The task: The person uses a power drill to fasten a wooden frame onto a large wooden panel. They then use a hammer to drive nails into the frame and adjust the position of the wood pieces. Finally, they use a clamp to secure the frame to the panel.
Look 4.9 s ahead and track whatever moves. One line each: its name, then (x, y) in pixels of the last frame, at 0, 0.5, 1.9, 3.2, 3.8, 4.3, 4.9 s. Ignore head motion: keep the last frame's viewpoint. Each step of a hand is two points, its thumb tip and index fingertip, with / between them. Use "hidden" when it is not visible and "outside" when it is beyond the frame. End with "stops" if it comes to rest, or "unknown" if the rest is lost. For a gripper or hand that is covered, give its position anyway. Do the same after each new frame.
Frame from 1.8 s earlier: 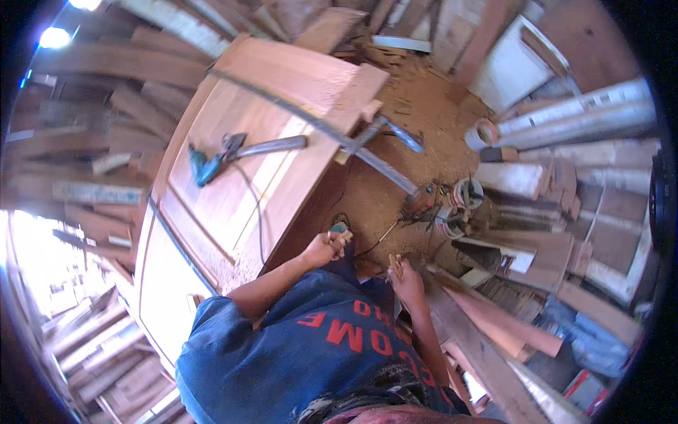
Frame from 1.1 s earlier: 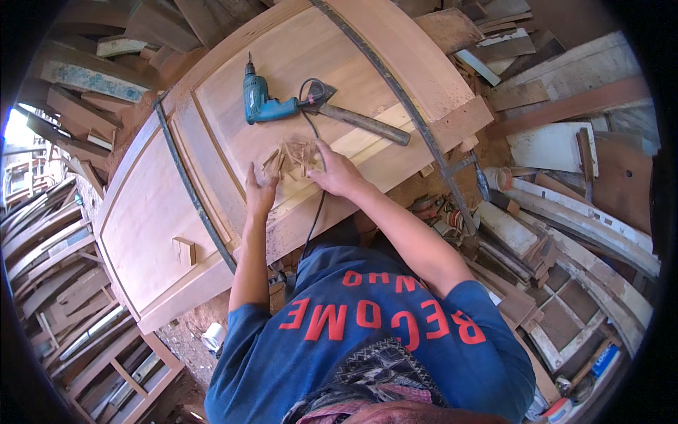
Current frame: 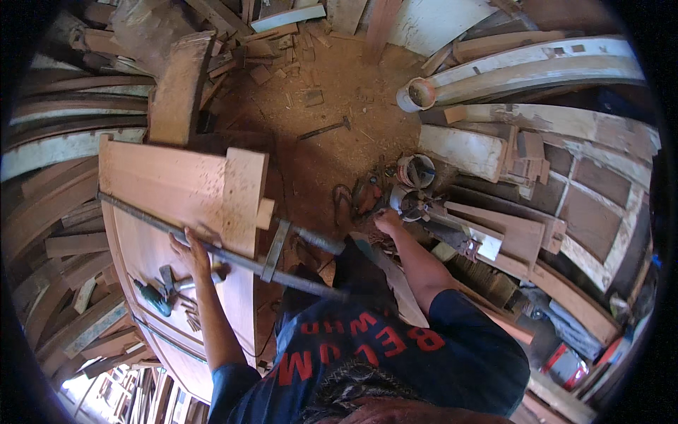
metal-headed hammer: (325, 129) (325, 129) (403, 173) (387, 200) (350, 218) (268, 252) (230, 239)
wooden peg: hidden hidden hidden (163, 311) (196, 251) (190, 276) (191, 287)
left hand: (190, 229)/(171, 232) (191, 250)/(176, 246) (207, 231)/(191, 233) (191, 270)/(186, 261) (227, 210)/(227, 204) (227, 239)/(213, 227) (258, 297)/(242, 281)
right hand: (376, 218)/(379, 216) (328, 170)/(331, 163) (395, 156)/(395, 161) (355, 237)/(359, 235) (350, 263)/(352, 261) (283, 282)/(289, 265) (258, 277)/(256, 263)

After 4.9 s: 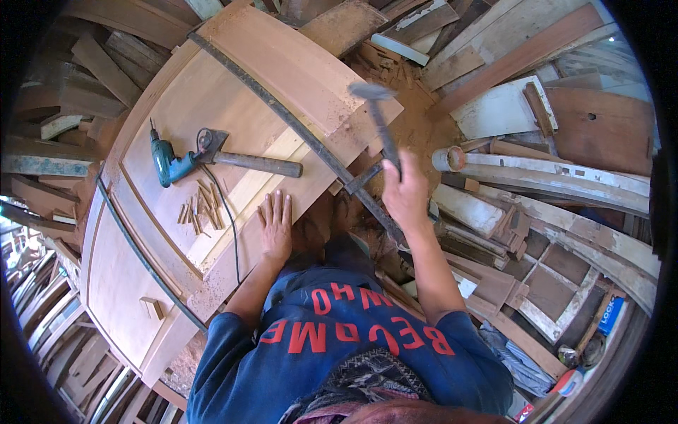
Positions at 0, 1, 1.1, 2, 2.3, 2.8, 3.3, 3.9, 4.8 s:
metal-headed hammer: (381, 129) (434, 194) (378, 146) (384, 148) (406, 156) (428, 164) (434, 159) (400, 112) (390, 112)
wooden peg: hidden hidden hidden (198, 217) (219, 202) (351, 106) (357, 104) stops
right hand: (390, 167)/(395, 156) (392, 175)/(397, 172) (386, 166)/(393, 167) (386, 172)/(394, 175) (405, 181)/(409, 188) (425, 187)/(426, 196) (430, 182)/(432, 188) (410, 143)/(419, 136) (395, 143)/(404, 149)

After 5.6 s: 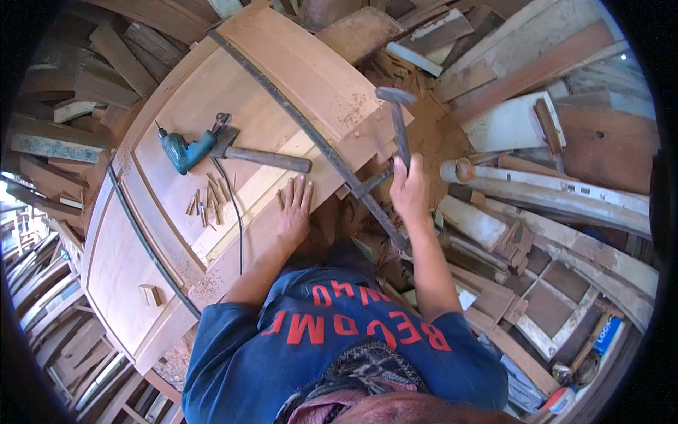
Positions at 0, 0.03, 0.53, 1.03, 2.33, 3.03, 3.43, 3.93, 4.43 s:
metal-headed hammer: (400, 132) (412, 156) (391, 132) (362, 109) (250, 7) outside outside outside (253, 16)
wooden peg: hidden hidden (207, 204) (210, 125) (240, 24) stops
left hand: (307, 216)/(312, 183) (310, 216)/(313, 184) (220, 210)/(211, 203) (208, 124)/(210, 115) (241, 25)/(241, 23) (256, 55)/(234, 53) (258, 53)/(236, 52) stops
right hand: (400, 164)/(405, 167) (397, 168)/(403, 170) (390, 160)/(397, 164) (365, 132)/(370, 144) (264, 19)/(269, 14) outside (254, 6)/(263, 4) outside (268, 19)/(277, 17)

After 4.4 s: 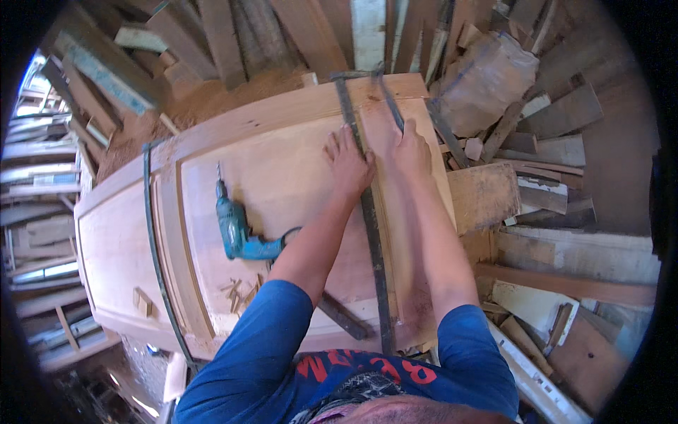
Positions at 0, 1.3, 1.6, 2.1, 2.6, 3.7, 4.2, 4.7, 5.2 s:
metal-headed hammer: (391, 104) (458, 185) (469, 196) (475, 186) (480, 104) (428, 102) (456, 82) (425, 111) (395, 109)
wooden peg: hidden (305, 128) (383, 81) (392, 84) (402, 93) stops
left hand: (372, 152)/(350, 128) (314, 138)/(306, 124) (387, 87)/(385, 90) (396, 87)/(394, 87) (391, 117)/(383, 94) (389, 205)/(364, 177) stops
right hand: (408, 126)/(417, 126) (451, 207)/(449, 216) (458, 216)/(458, 226) (465, 206)/(463, 212) (462, 134)/(466, 126) (430, 116)/(438, 119) (438, 115)/(446, 114) (425, 136)/(433, 138) (399, 143)/(409, 140)

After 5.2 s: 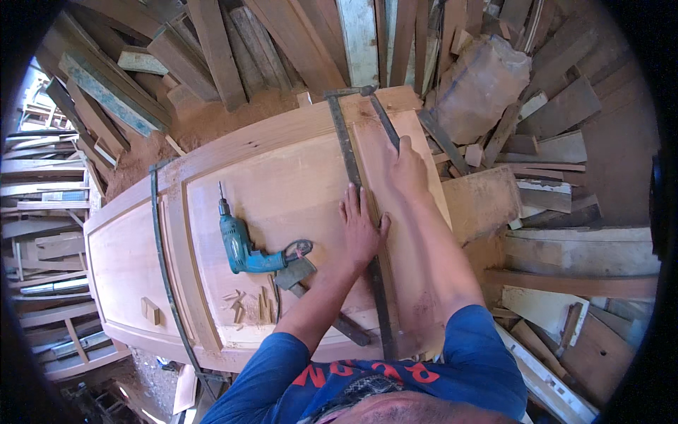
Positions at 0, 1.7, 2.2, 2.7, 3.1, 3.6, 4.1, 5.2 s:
metal-headed hammer: (385, 122) (337, 348) (337, 348) (337, 348) (446, 213) (436, 198) (311, 250) (232, 351)
wooden peg: hidden hidden hidden hidden (216, 345) (207, 349) (185, 379) (189, 393)

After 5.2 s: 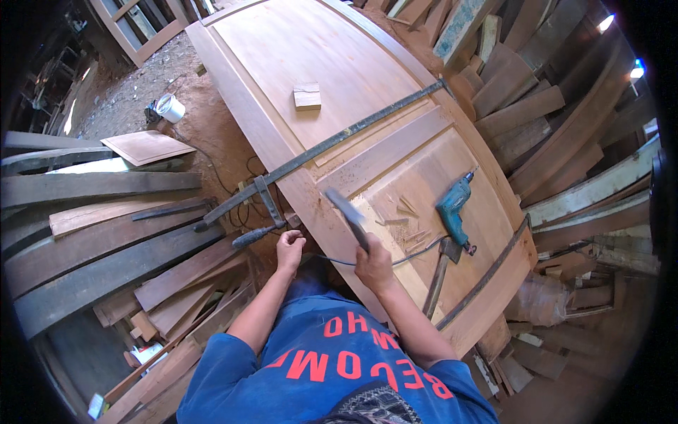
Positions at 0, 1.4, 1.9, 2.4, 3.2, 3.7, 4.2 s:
metal-headed hammer: (355, 226) (342, 214) (348, 210) (349, 215) (420, 257) (443, 245) (445, 236)
wooden peg: hidden hidden hidden hidden (409, 203) (409, 203) (395, 195)
left hand: (304, 236)/(299, 230) (323, 219)/(328, 206) (318, 226)/(325, 214) (319, 222)/(324, 219) (318, 191)/(320, 188) (395, 213)/(398, 209) (392, 206)/(398, 196)
right hand: (357, 247)/(364, 234) (353, 238)/(362, 238) (354, 244)/(363, 242) (355, 237)/(366, 238) (413, 275)/(413, 281) (434, 257)/(433, 261) (436, 243)/(436, 251)

